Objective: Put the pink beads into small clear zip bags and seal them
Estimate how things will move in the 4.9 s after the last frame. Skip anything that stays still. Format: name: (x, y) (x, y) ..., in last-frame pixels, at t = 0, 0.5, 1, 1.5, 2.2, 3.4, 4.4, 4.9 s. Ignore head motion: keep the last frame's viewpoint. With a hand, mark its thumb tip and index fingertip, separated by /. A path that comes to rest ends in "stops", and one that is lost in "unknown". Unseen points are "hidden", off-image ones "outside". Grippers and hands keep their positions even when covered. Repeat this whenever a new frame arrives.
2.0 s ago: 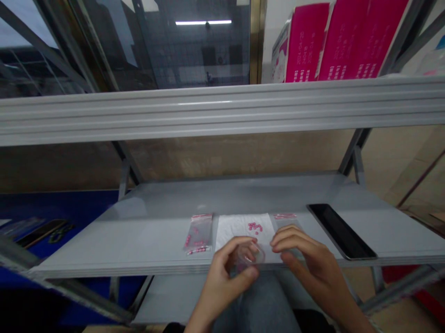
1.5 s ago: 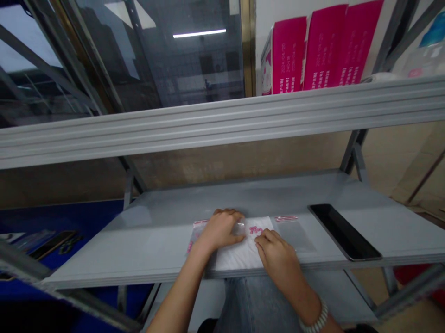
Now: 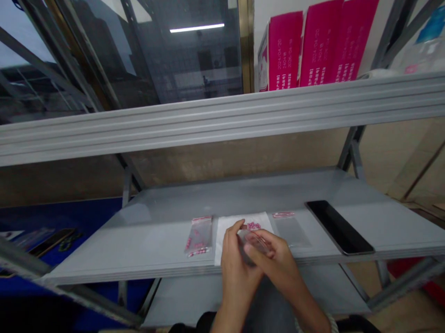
small clear zip bag: (250, 245) (263, 265) (276, 275) (288, 257) (292, 229) stops
small clear zip bag: (200, 235) (200, 235) (200, 235) (200, 235) (200, 235) (221, 249) (247, 281) (248, 288)
left hand: (265, 251)/(246, 226) (258, 250)/(259, 256) (267, 254)/(270, 262) (277, 236)/(281, 243) (265, 215)/(268, 210) (217, 260)/(227, 259) unknown
right hand: (247, 247)/(246, 244) (260, 258)/(262, 268) (272, 254)/(272, 263) (296, 241)/(296, 246) (294, 211)/(293, 211) (233, 235)/(232, 233) (244, 291)/(254, 291) (248, 290)/(253, 292)

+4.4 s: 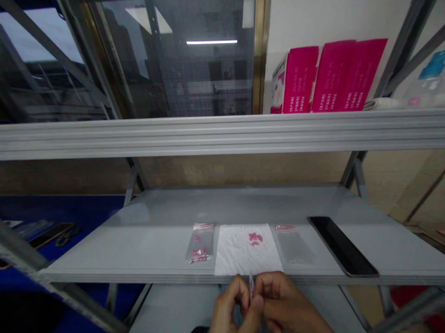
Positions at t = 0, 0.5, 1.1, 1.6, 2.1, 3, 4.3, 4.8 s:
small clear zip bag: (252, 292) (253, 299) (255, 300) (251, 297) (250, 290) (241, 234) (261, 280) (272, 294)
right hand: (246, 304)/(255, 304) (250, 302)/(254, 306) (265, 302)/(269, 306) (266, 297)/(261, 296) (273, 271)/(264, 278) (256, 249)/(248, 246) (258, 271)/(260, 278) (270, 278)/(271, 281)

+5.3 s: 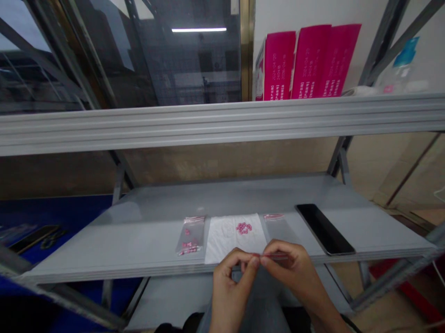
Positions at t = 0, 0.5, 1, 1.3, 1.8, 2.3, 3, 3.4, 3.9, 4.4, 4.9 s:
small clear zip bag: (266, 276) (284, 260) (282, 228) stops
small clear zip bag: (191, 235) (191, 235) (191, 235) (191, 235) (186, 233) (211, 247) (237, 282) (233, 285) (232, 278) (232, 280) (225, 285)
left hand: (256, 258)/(259, 269) (270, 238)/(274, 245) (272, 209)/(269, 213) (249, 215)/(250, 210) (185, 244)/(189, 242) (199, 263)/(208, 264) (229, 276)/(229, 280) (243, 269)/(235, 293) (227, 270)/(224, 287) (244, 290)/(242, 255) (241, 272)/(245, 253)
right hand: (261, 260)/(263, 264) (289, 239)/(288, 242) (284, 209)/(280, 210) (288, 210)/(281, 209) (203, 252)/(187, 246) (228, 234)/(233, 244) (241, 299)/(246, 292) (235, 296)/(241, 300) (247, 275)/(255, 287) (253, 267)/(265, 281) (243, 270)/(237, 279)

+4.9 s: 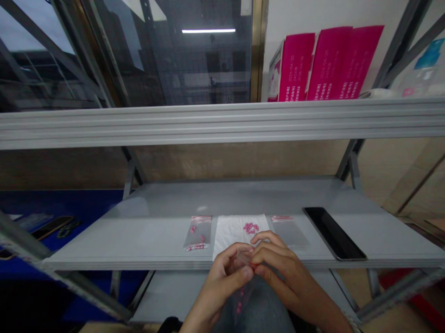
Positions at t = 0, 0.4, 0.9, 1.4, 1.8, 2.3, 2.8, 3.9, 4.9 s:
small clear zip bag: (243, 279) (229, 220) (235, 219) (236, 218) (237, 219) (255, 245) (261, 266) (293, 255) (290, 234)
left hand: (252, 269)/(254, 251) (233, 225)/(238, 213) (236, 231)/(244, 218) (233, 227)/(245, 216) (233, 223)/(244, 210) (262, 259)/(250, 231) (256, 248)/(256, 260) (282, 232)/(284, 241) (197, 240)/(200, 228)
right hand: (254, 267)/(247, 276) (253, 240)/(245, 241) (250, 239)/(241, 239) (249, 239)/(241, 239) (252, 237)/(242, 237) (251, 238)/(253, 244) (259, 253)/(268, 267) (302, 236)/(301, 239) (230, 245)/(210, 238)

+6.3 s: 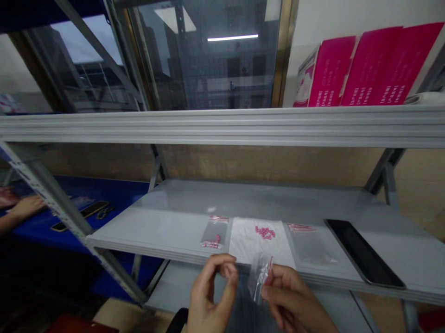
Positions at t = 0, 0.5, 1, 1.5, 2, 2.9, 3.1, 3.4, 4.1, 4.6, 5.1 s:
small clear zip bag: (259, 277) (260, 291) (267, 288) (266, 295) (256, 253) (249, 225) (250, 223) (250, 224) (275, 283) (282, 308) (314, 280)
left hand: (234, 271)/(234, 264) (266, 278)/(258, 302) (252, 282)/(247, 294) (279, 308)/(270, 268) (264, 262)/(259, 242) (249, 237)/(256, 222) (249, 238)/(256, 222) (250, 235)/(255, 220) (269, 266)/(261, 248) (273, 280)/(273, 284) (298, 256)/(301, 264)
right hand: (256, 286)/(260, 292) (255, 296)/(258, 309) (272, 284)/(282, 298) (279, 280)/(287, 296) (279, 261)/(268, 251) (262, 241)/(252, 238) (262, 241)/(253, 238) (262, 242)/(251, 239) (269, 255)/(268, 263) (270, 280)/(275, 284) (318, 258)/(312, 263)

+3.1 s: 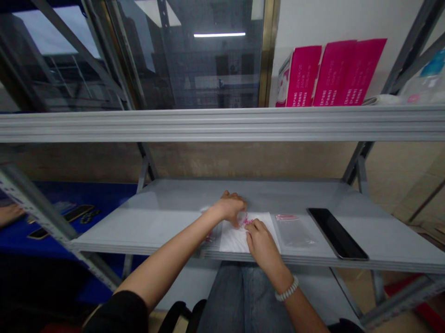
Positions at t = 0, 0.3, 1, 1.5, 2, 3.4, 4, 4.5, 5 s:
small clear zip bag: (238, 216) (239, 217) (259, 264) (264, 282) (292, 258) (289, 229) stops
small clear zip bag: (211, 237) (211, 237) (211, 237) (211, 237) (211, 237) (197, 221) (223, 247) (233, 257) (234, 263)
left hand: (239, 230)/(245, 215) (240, 227)/(243, 214) (255, 252)/(248, 237) (258, 262)/(259, 267) (280, 240)/(283, 248) (195, 235)/(198, 233) (215, 249)/(216, 241) unknown
right hand: (251, 232)/(242, 230) (251, 233)/(241, 232) (254, 241)/(255, 249) (255, 262)/(260, 266) (296, 240)/(293, 246) (225, 240)/(215, 232) (251, 256)/(248, 262) (233, 285)/(235, 283) (237, 267)/(249, 284)

